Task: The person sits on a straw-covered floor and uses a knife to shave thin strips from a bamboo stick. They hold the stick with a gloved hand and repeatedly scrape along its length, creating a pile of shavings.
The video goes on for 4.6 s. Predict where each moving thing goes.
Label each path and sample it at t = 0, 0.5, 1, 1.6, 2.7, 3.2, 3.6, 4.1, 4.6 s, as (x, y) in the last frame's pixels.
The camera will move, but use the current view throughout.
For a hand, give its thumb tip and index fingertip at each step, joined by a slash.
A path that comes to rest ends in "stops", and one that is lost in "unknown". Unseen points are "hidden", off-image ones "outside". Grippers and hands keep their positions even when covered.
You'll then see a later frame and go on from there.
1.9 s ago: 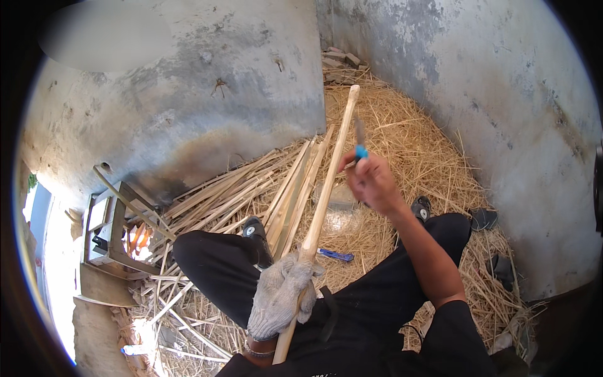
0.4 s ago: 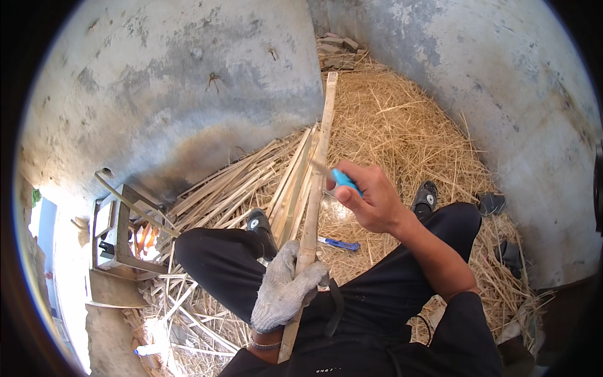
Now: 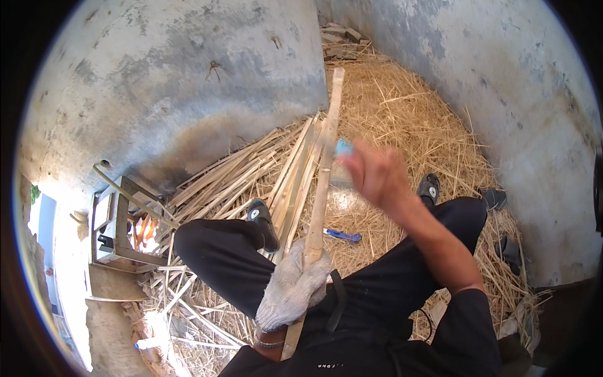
bamboo stick: (318, 213) (294, 206) (298, 199) (310, 200) (325, 192) (325, 193) (321, 201) (313, 208) (294, 206)
utility knife with light blue handle: (343, 148) (336, 191) (314, 207) (361, 113) (336, 214) (339, 199) (359, 94) (353, 121) (316, 184)
left hand: (327, 265)/(324, 262) (279, 244)/(316, 240) (296, 246)/(302, 233) (301, 244)/(310, 237) (323, 235)/(324, 242) (320, 237)/(322, 245) (318, 238)/(321, 246) (306, 241)/(314, 253) (288, 239)/(303, 253)
right hand: (338, 156)/(358, 163) (329, 200)/(348, 193) (308, 220)/(335, 208) (360, 118)/(373, 129) (333, 226)/(357, 208) (338, 188)/(357, 182) (356, 104)/(376, 113) (357, 124)/(365, 127) (311, 199)/(338, 189)

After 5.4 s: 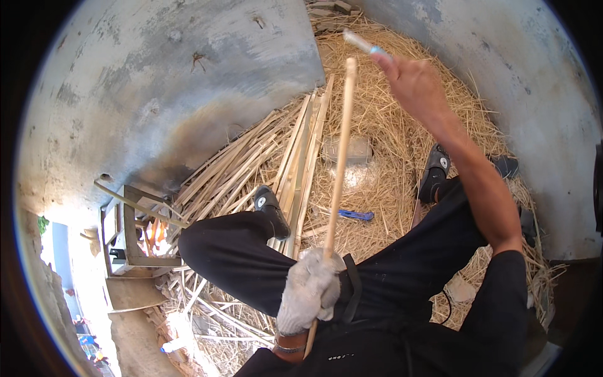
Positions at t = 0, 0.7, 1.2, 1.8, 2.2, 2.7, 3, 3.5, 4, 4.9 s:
bamboo stick: (334, 209) (305, 190) (312, 183) (289, 184) (338, 168) (353, 162) (361, 163) (323, 170) (321, 179) (319, 180)
utility knife with light blue handle: (376, 51) (342, 86) (327, 185) (419, 45) (382, 90) (398, 84) (404, 86) (381, 109) (343, 143) (383, 101)
left hand: (326, 253)/(334, 262) (322, 252)/(322, 258) (313, 245)/(322, 249) (306, 222)/(303, 226) (343, 231)/(338, 229) (349, 230)/(351, 232) (347, 232)/(363, 225) (306, 219)/(342, 231) (309, 223)/(335, 244) (300, 218)/(337, 235)
right hand: (364, 78)/(386, 90) (352, 99)/(375, 107) (324, 204)/(351, 180) (427, 48)/(424, 77) (365, 94)/(340, 114) (365, 108)/(353, 119) (368, 107)/(363, 125) (377, 127)/(367, 134) (334, 161)/(356, 148) (366, 123)/(375, 105)

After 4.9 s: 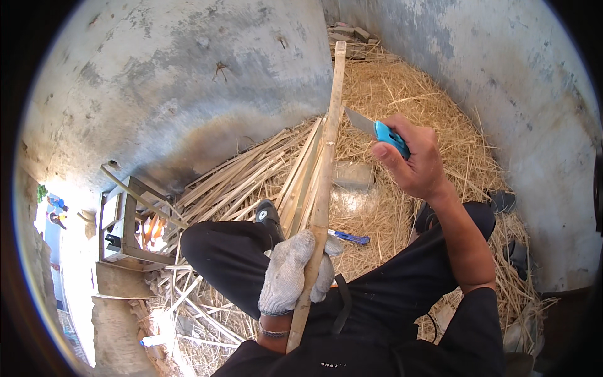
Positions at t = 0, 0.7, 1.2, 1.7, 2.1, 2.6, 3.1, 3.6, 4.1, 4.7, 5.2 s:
bamboo stick: (322, 198) (301, 191) (284, 187) (245, 231) (298, 226) (315, 226) (300, 223) (299, 218) (289, 220) (299, 221) (299, 218)
utility knife with light blue handle: (384, 133) (319, 208) (304, 189) (466, 67) (331, 212) (370, 133) (322, 193) (316, 229) (310, 183) (321, 202) (339, 191)
left hand: (302, 229)/(333, 248) (307, 230)/(313, 225) (292, 220)/(292, 217) (255, 254)/(262, 256) (301, 263)/(306, 253) (313, 273)/(319, 269) (296, 267)/(312, 264) (283, 261)/(310, 260) (284, 249)/(306, 252) (295, 260)/(312, 262) (306, 264)/(309, 265)
right hand: (367, 151)/(377, 136) (317, 224)/(333, 208) (299, 200)/(324, 184) (411, 89)/(415, 98) (322, 229)/(340, 212) (357, 149)/(371, 157) (329, 184)/(351, 176) (313, 243)/(331, 225) (315, 175)/(340, 167) (318, 212)/(341, 203) (340, 192)/(355, 189)

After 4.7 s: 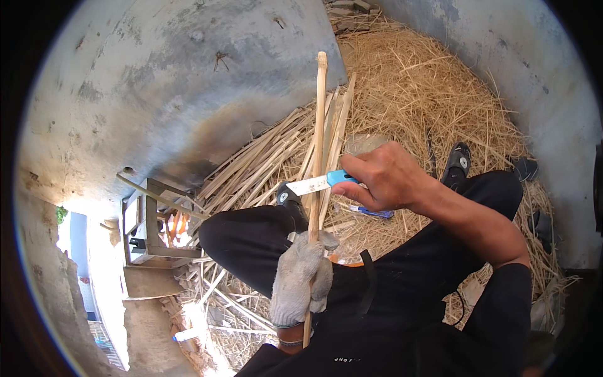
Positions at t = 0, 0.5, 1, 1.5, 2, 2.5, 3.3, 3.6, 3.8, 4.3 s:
bamboo stick: (315, 201) (314, 198) (312, 201) (317, 203) (327, 205) (316, 214) (331, 191) (324, 184) (316, 188) (307, 189)
utility knife with light blue handle: (336, 178) (354, 165) (338, 148) (382, 105) (361, 79) (378, 73) (410, 63) (369, 117) (342, 164) (355, 70)
left hand: (313, 243)/(332, 243) (324, 247)/(329, 247) (324, 243)/(328, 249) (323, 251)/(328, 258) (328, 264)/(335, 272) (325, 283)/(332, 289) (349, 237)/(338, 232) (339, 233)/(332, 232) (325, 227)/(328, 231) (319, 236)/(328, 248)
right hand: (333, 190)/(358, 177) (354, 166)/(371, 161) (326, 165)/(360, 147) (374, 112)/(393, 122) (357, 91)/(378, 103) (447, 25)/(453, 56) (410, 73)/(409, 89) (365, 129)/(380, 132) (336, 178)/(361, 165) (359, 100)/(380, 108)

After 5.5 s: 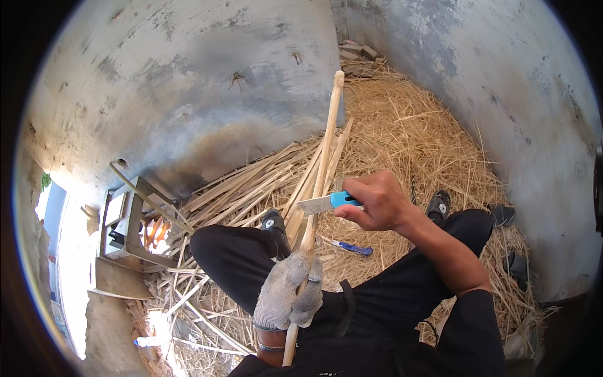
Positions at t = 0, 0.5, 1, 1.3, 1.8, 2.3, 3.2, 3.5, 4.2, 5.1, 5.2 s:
bamboo stick: (313, 219) (318, 220) (326, 222) (303, 225) (305, 222) (338, 232) (304, 220) (324, 225) (305, 227) (333, 189) (334, 189)
utility knife with light blue handle: (339, 199) (374, 131) (371, 121) (327, 207) (354, 156) (395, 94) (411, 94) (366, 129) (416, 106) (363, 160) (365, 159)
left hand: (292, 253)/(310, 274) (298, 256)/(314, 277) (301, 255)/(319, 277) (284, 247)/(303, 269) (282, 254)/(301, 276) (297, 266)/(317, 291) (279, 257)/(300, 287) (307, 267)/(317, 291) (308, 250)/(317, 257) (328, 206)/(340, 213) (327, 204)/(340, 212)
right hand: (335, 209)/(358, 200) (359, 142)/(376, 154) (361, 130)/(378, 142) (324, 220)/(347, 204) (340, 171)/(361, 176) (384, 102)/(396, 129) (405, 100)/(409, 130) (361, 143)/(380, 154) (410, 113)/(412, 131) (343, 167)/(338, 187) (343, 167)/(340, 187)

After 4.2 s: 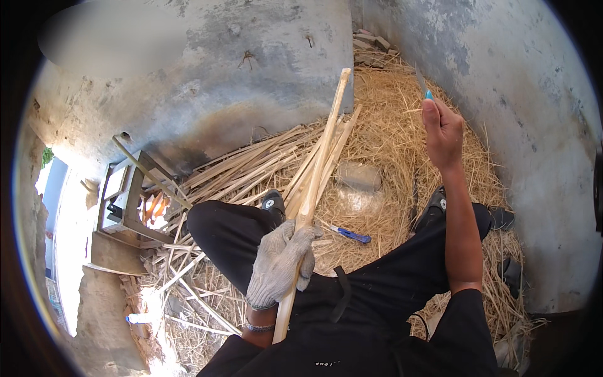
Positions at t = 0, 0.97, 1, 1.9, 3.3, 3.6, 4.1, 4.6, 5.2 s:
bamboo stick: (308, 205) (341, 167) (341, 167) (322, 164) (328, 177) (318, 184) (334, 176) (318, 182) (334, 169)
utility knife with light blue handle: (429, 95) (373, 141) (375, 141) (341, 184) (341, 185) (333, 173) (351, 180) (336, 140) (357, 177)
left hand: (310, 228)/(317, 236) (334, 183)/(345, 194) (333, 182)/(345, 193) (327, 207)/(326, 203) (328, 207)/(332, 210) (324, 197)/(327, 202) (333, 210)/(336, 219) (328, 203)/(329, 214) (334, 209)/(336, 222)
right hand: (423, 100)/(423, 120) (352, 146)/(345, 166) (352, 145)/(347, 166) (332, 197)/(344, 183) (332, 198)/(351, 190) (324, 180)/(346, 171) (343, 191)/(362, 188) (328, 145)/(347, 149) (346, 186)/(369, 182)

